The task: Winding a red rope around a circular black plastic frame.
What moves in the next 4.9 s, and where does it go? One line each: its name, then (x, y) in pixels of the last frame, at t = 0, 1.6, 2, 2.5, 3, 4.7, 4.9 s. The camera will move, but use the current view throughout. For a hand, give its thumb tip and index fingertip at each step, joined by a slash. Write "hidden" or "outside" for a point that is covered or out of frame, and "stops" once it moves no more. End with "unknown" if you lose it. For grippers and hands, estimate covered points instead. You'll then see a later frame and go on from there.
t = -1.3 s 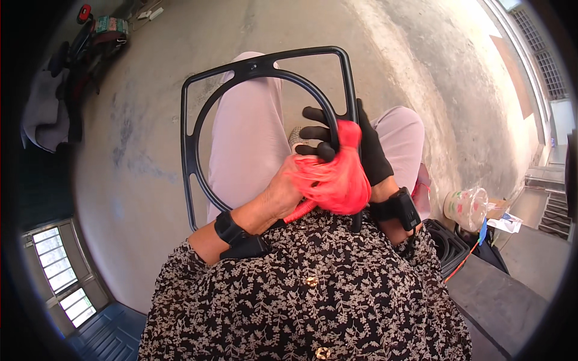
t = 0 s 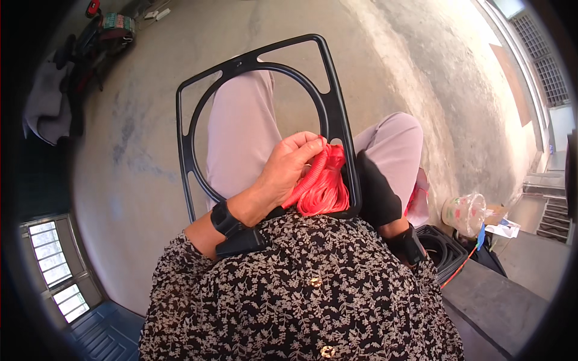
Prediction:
black plastic frame: (267, 131) (271, 127) (292, 127) (284, 129) (290, 135) (254, 132) (251, 132)
red rope bundle: (323, 182) (340, 78) (352, 55) (320, 161) (324, 164) (429, 144) (441, 158)
left hand: (319, 140)/(325, 144) (333, 150)/(340, 167) (342, 172)/(338, 185) (306, 189)/(308, 201) (306, 199)/(314, 205) (306, 153)/(308, 151) (305, 155)/(311, 156)
right hand: (345, 165)/(332, 152) (342, 69)/(357, 52) (350, 38)/(357, 23) (371, 119)/(359, 103) (341, 149)/(334, 151) (454, 137)/(437, 122) (457, 140)/(439, 132)

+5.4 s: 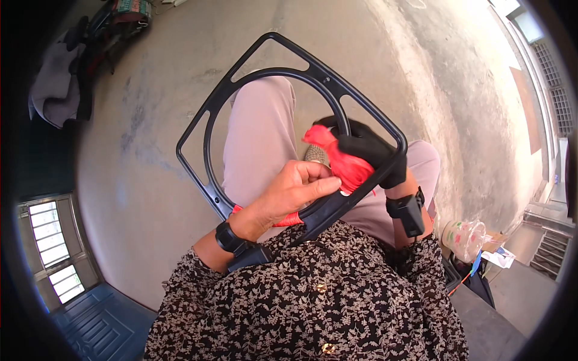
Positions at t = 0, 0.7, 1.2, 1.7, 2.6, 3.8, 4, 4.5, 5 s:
black plastic frame: (284, 138) (284, 140) (279, 139) (280, 138) (271, 140) (278, 138) stops
red rope bundle: (341, 158) (341, 158) (337, 151) (324, 120) (458, 189) (421, 148) (465, 185) (420, 177) (341, 161)
left hand: (337, 182)/(341, 187) (324, 161)/(339, 179) (318, 149)/(334, 173) (322, 167)/(337, 175) (325, 169)/(328, 175) (330, 175)/(341, 182) (328, 171)/(340, 179) (332, 171)/(335, 177) (334, 159)/(339, 182)
right hand: (340, 143)/(325, 134) (337, 152)/(325, 132) (347, 122)/(315, 130) (351, 119)/(338, 115) (468, 170)/(455, 165) (434, 127)/(421, 124) (477, 167)/(469, 170) (431, 159)/(418, 155) (349, 161)/(327, 149)

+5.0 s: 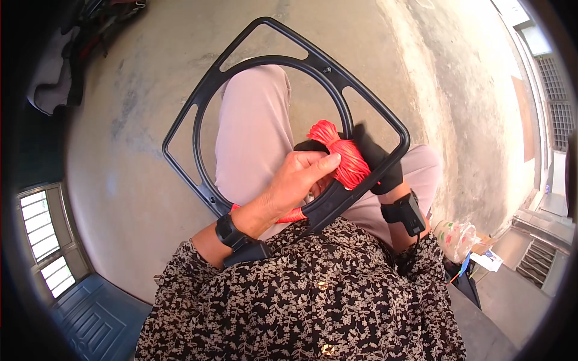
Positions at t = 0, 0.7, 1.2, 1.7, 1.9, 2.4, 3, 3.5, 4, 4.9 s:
red rope bundle: (342, 157) (443, 181) (393, 176) (348, 158) (353, 157) (442, 181) (373, 162) (349, 158) (349, 136) (445, 167)
left hand: (335, 155)/(337, 178) (329, 159)/(343, 173) (331, 166)/(334, 170) (349, 163)/(347, 178) (339, 156)/(344, 174) (335, 171)/(345, 176) (338, 170)/(339, 174) (333, 145)/(347, 166) (336, 159)/(346, 171) (341, 166)/(342, 169)
right hand: (351, 158)/(329, 144) (459, 153)/(443, 149) (410, 156)/(394, 148) (352, 154)/(339, 141) (343, 156)/(336, 136) (458, 154)/(443, 148) (384, 163)/(372, 149) (347, 141)/(325, 135) (377, 120)/(354, 116) (448, 158)/(443, 156)

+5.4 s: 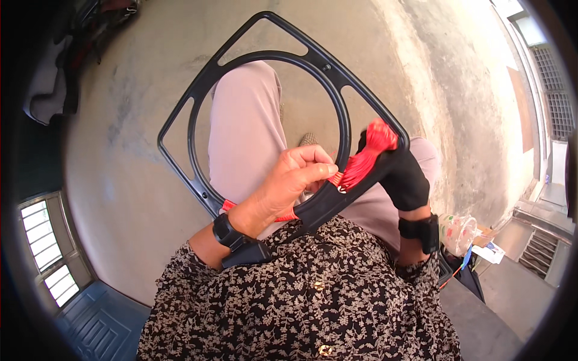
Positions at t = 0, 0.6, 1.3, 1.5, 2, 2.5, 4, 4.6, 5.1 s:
red rope bundle: (368, 153) (343, 116) (460, 193) (445, 175) (339, 150) (366, 108) (339, 144) (316, 138) (456, 172)
left hand: (334, 165)/(334, 169) (330, 155)/(343, 169) (325, 151)/(333, 161) (328, 156)/(329, 161) (335, 155)/(339, 165) (332, 158)/(343, 164) (332, 148)/(339, 160) (320, 148)/(336, 154) (326, 150)/(338, 158)
right hand: (370, 158)/(363, 139) (370, 124)/(358, 108) (476, 183)/(464, 173) (457, 161)/(444, 153) (341, 156)/(330, 130) (386, 112)/(381, 97) (354, 107)/(324, 126) (346, 112)/(323, 106) (467, 150)/(457, 146)

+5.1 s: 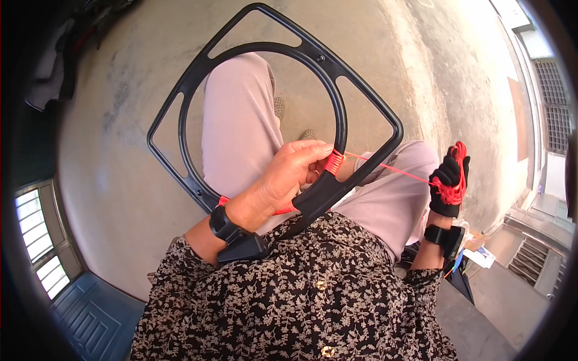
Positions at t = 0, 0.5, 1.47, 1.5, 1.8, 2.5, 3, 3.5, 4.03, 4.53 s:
black plastic frame: (268, 117) (272, 117) (271, 117) (271, 118) (273, 117) (274, 119) (273, 118) (273, 118) (266, 122) (254, 133)
red rope bundle: (453, 176) (371, 155) (434, 154) (441, 162) (437, 176) (346, 146) (418, 137) (396, 194) (360, 191) (419, 193)
left hand: (329, 146)/(339, 155) (335, 151)/(337, 156) (336, 153)/(345, 158) (335, 153)/(345, 158) (337, 146)/(342, 152) (331, 140)/(342, 156) (337, 151)/(348, 157) (337, 149)/(340, 155) (329, 156)/(331, 164) (318, 171)/(317, 168)
right hand: (465, 155)/(456, 150) (384, 153)/(373, 139) (448, 131)/(430, 120) (458, 139)/(442, 127) (452, 156)/(432, 149) (336, 151)/(336, 118) (438, 121)/(423, 117) (374, 203)/(378, 166) (339, 193)/(345, 165) (438, 167)/(416, 149)

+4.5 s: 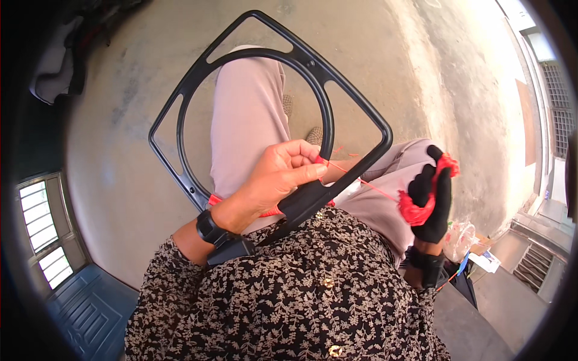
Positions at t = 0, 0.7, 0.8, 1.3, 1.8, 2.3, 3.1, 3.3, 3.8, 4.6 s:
black plastic frame: (264, 126) (272, 118) (272, 119) (288, 116) (286, 117) (281, 115) (284, 115) (288, 116) (287, 116) (281, 114)
red rope bundle: (428, 192) (410, 169) (397, 168) (354, 141) (352, 141) (444, 169) (400, 171) (369, 143) (355, 111) (428, 168)
left hand: (328, 166)/(327, 163) (326, 143)/(327, 151) (325, 140)/(327, 148) (355, 153)/(354, 158) (338, 141)/(353, 155) (332, 143)/(349, 157) (344, 152)/(344, 160) (350, 157)/(351, 164) (338, 145)/(355, 156) (343, 149)/(343, 155)
right hand: (449, 166)/(427, 147) (424, 163)/(413, 147) (408, 163)/(399, 147) (363, 125)/(335, 115) (356, 129)/(338, 118) (456, 146)/(446, 141) (417, 161)/(405, 147) (384, 135)/(368, 118) (385, 116)/(370, 102) (433, 162)/(428, 152)

